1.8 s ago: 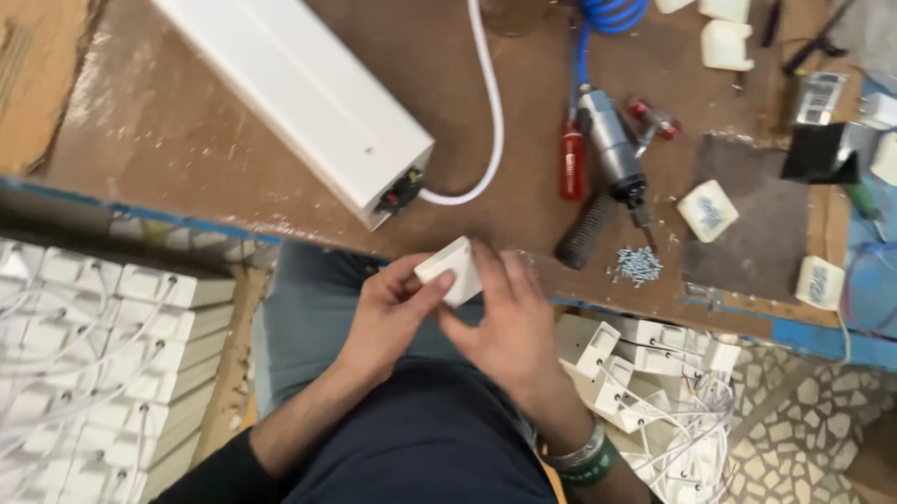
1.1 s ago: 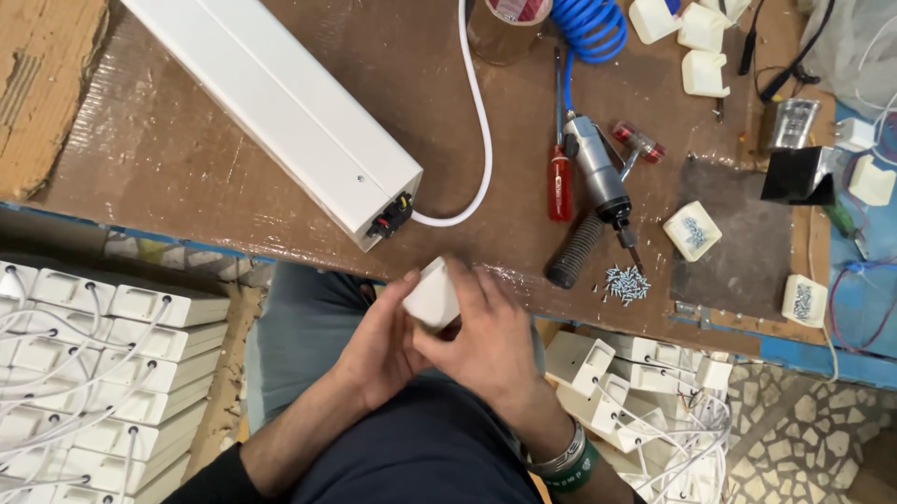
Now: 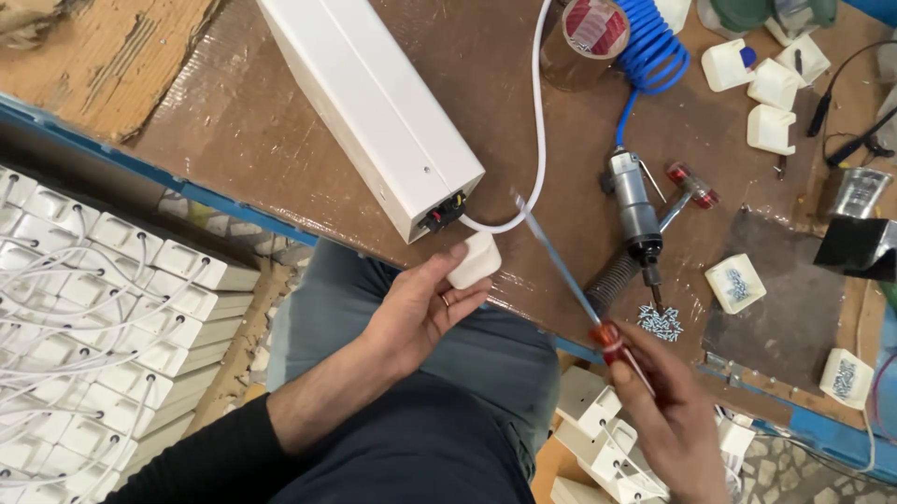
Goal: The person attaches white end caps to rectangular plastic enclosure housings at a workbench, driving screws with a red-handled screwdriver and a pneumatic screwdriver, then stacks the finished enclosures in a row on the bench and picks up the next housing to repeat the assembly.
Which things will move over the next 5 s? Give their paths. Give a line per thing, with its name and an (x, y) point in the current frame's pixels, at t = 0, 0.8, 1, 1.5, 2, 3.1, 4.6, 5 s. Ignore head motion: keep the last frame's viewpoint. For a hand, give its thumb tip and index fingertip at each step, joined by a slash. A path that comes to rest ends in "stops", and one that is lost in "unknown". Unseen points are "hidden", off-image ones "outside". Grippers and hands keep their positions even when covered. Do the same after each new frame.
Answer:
white plastic end cap: (475, 260) (472, 239) (468, 225) (463, 213) (456, 216) (461, 219) (455, 216) (463, 216)
red-handled screwdriver: (597, 325) (579, 343) (573, 332) (570, 322) (570, 317) (560, 324) (505, 338) (504, 344)
left hand: (452, 251)/(475, 259) (469, 251)/(462, 233) (467, 236)/(459, 226) (459, 225)/(450, 227) (444, 238)/(450, 229) (420, 239)/(448, 230) (428, 238)/(441, 230) (441, 267)/(466, 256)
right hand: (621, 361)/(618, 321) (591, 383)/(602, 344) (583, 373)/(598, 334) (581, 360)/(596, 320) (588, 350)/(592, 334) (579, 345)/(583, 329) (521, 361)/(522, 344) (526, 367)/(524, 352)

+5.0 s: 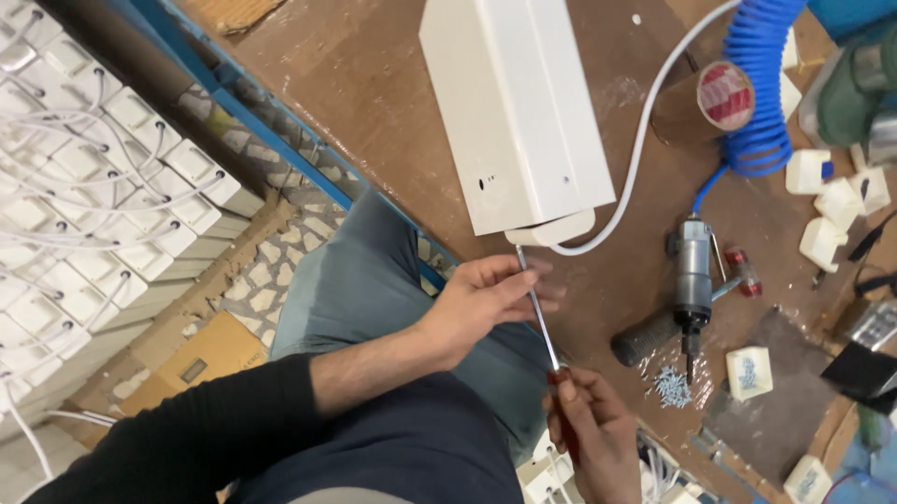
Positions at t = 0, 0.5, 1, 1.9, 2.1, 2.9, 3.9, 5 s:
red-handled screwdriver: (555, 365) (551, 367) (536, 366) (570, 372) (568, 369) (540, 383) (534, 369) (530, 377)
white rectangular enclosure housing with cable: (514, 101) (514, 101) (514, 101) (514, 101) (527, 106) (529, 125) (523, 109) (540, 101)
left hand: (526, 276)/(547, 271) (531, 275)/(537, 283) (527, 274)/(531, 280) (586, 58)/(571, 30) outside outside (570, 10)/outside (686, 140)/outside
right hand: (565, 392)/(561, 377) (552, 399)/(572, 379) (548, 399)/(530, 394) (564, 398)/(592, 376) (562, 395)/(591, 375) (553, 400)/(557, 383) (540, 391)/(545, 381) (552, 396)/(531, 387)

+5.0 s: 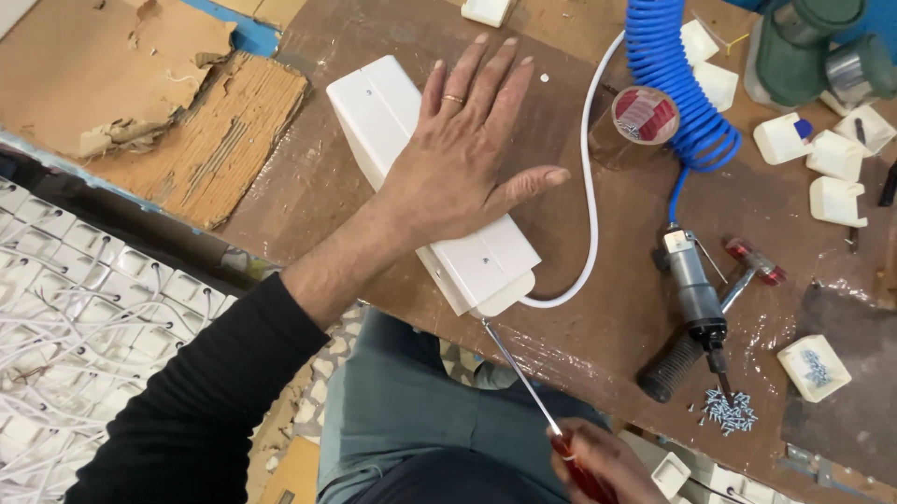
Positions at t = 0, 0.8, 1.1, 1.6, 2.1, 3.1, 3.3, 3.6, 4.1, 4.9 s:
red-handled screwdriver: (554, 426) (562, 418) (555, 417) (551, 419) (553, 419) (601, 441) (598, 427) (596, 417) (596, 412) (594, 420)
white rectangular enclosure housing with cable: (432, 186) (433, 188) (426, 185) (423, 186) (426, 187) (455, 179) stops
left hand: (560, 179)/(521, 59) (517, 167)/(537, 80) (542, 173)/(555, 97) (552, 169)/(557, 76) (548, 173)/(553, 78) (516, 166)/(511, 111) (509, 166)/(509, 118) stops
right hand: (579, 441)/(559, 436) (564, 441)/(583, 422) (559, 449)/(566, 419) (573, 440)/(553, 432) (556, 444)/(554, 431) (594, 407)/(612, 391) (598, 400)/(619, 392) (609, 397)/(631, 402) (613, 399)/(624, 383) (607, 405)/(621, 388)

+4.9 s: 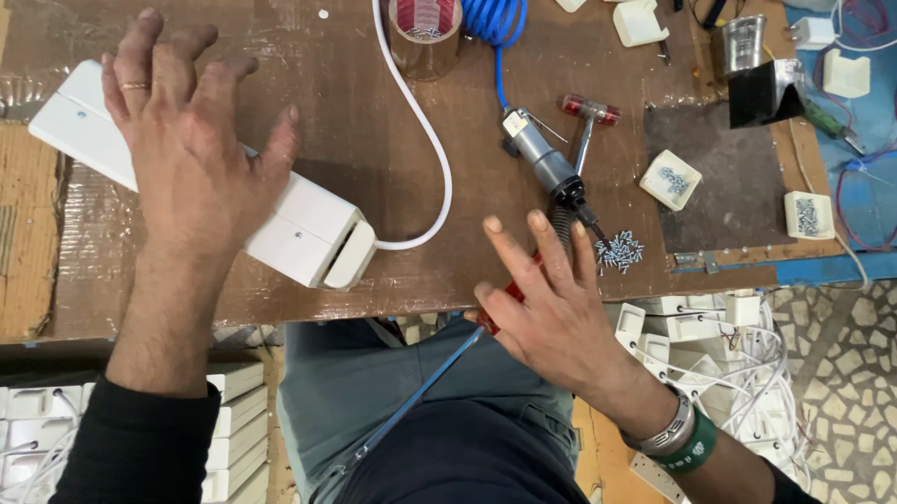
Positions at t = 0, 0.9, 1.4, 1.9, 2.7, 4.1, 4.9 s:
red-handled screwdriver: (476, 333) (495, 308) (495, 303) (493, 306) (490, 291) (489, 303) (488, 308)
white rectangular enclosure housing with cable: (195, 171) (194, 182) (180, 195) (183, 194) (220, 192) (223, 201) (226, 199)
left hand: (269, 131)/(242, 85) (248, 114)/(200, 75) (293, 121)/(190, 22) (296, 125)/(196, 35) (151, 74)/(98, 58) (143, 96)/(122, 97) (152, 97)/(130, 98)
right hand: (485, 314)/(487, 293) (511, 344)/(509, 295) (514, 323)/(516, 301) (511, 319)/(513, 316) (505, 320)/(512, 283) (514, 323)/(504, 308) (509, 312)/(507, 306)

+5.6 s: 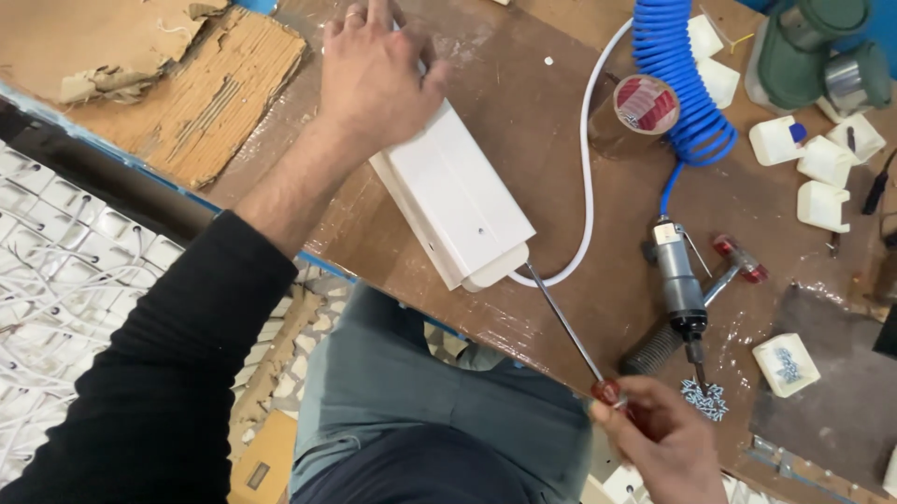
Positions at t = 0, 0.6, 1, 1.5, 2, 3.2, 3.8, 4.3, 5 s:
red-handled screwdriver: (598, 378) (611, 374) (622, 361) (633, 322) (623, 330) (632, 329) (587, 367) (574, 356) (573, 354)
white rectangular enclosure housing with cable: (435, 168) (440, 166) (444, 165) (447, 150) (440, 144) (439, 137) (445, 133) (438, 137) (441, 118)
left hand: (441, 64)/(421, 63) (444, 60)/(423, 54) (435, 58)/(422, 53) (436, 45)/(417, 38) (427, 45)/(414, 42) (514, 177)/(505, 142) (513, 255)/(530, 158) (529, 239)/(524, 161) (527, 216)/(514, 162)
right hand: (615, 402)/(607, 388) (636, 391)/(615, 394) (648, 380)/(633, 370) (658, 343)/(642, 345) (657, 341)/(644, 365) (656, 350)/(646, 345) (596, 394)/(608, 368) (578, 377)/(590, 358) (582, 380)/(587, 371)

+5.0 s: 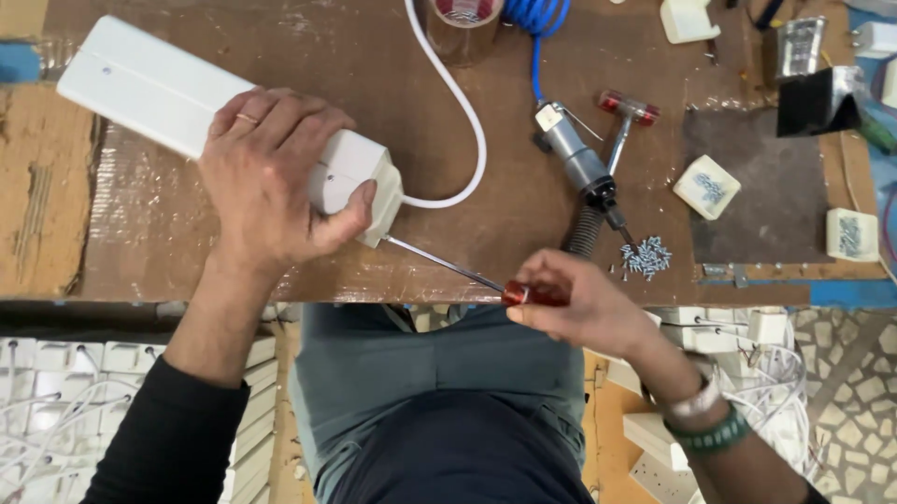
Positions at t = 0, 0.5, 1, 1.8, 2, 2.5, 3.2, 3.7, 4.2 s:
red-handled screwdriver: (498, 288) (500, 289) (502, 289) (497, 284) (497, 288) (518, 251) (526, 245) stops
white rectangular enclosure housing with cable: (224, 123) (231, 140) (228, 142) (221, 143) stops
left hand: (371, 181)/(338, 132) (369, 193)/(340, 131) (368, 186)/(338, 128) (355, 185)/(333, 130) (352, 183)/(333, 129) (344, 182)/(327, 133) (348, 184)/(332, 136) stops
right hand: (513, 310)/(519, 297) (512, 317)/(521, 289) (520, 312)/(519, 286) (506, 311)/(512, 280) (507, 311)/(502, 290) (528, 281)/(527, 244) (541, 269)/(550, 242) (547, 273)/(554, 240) (538, 265)/(550, 238)

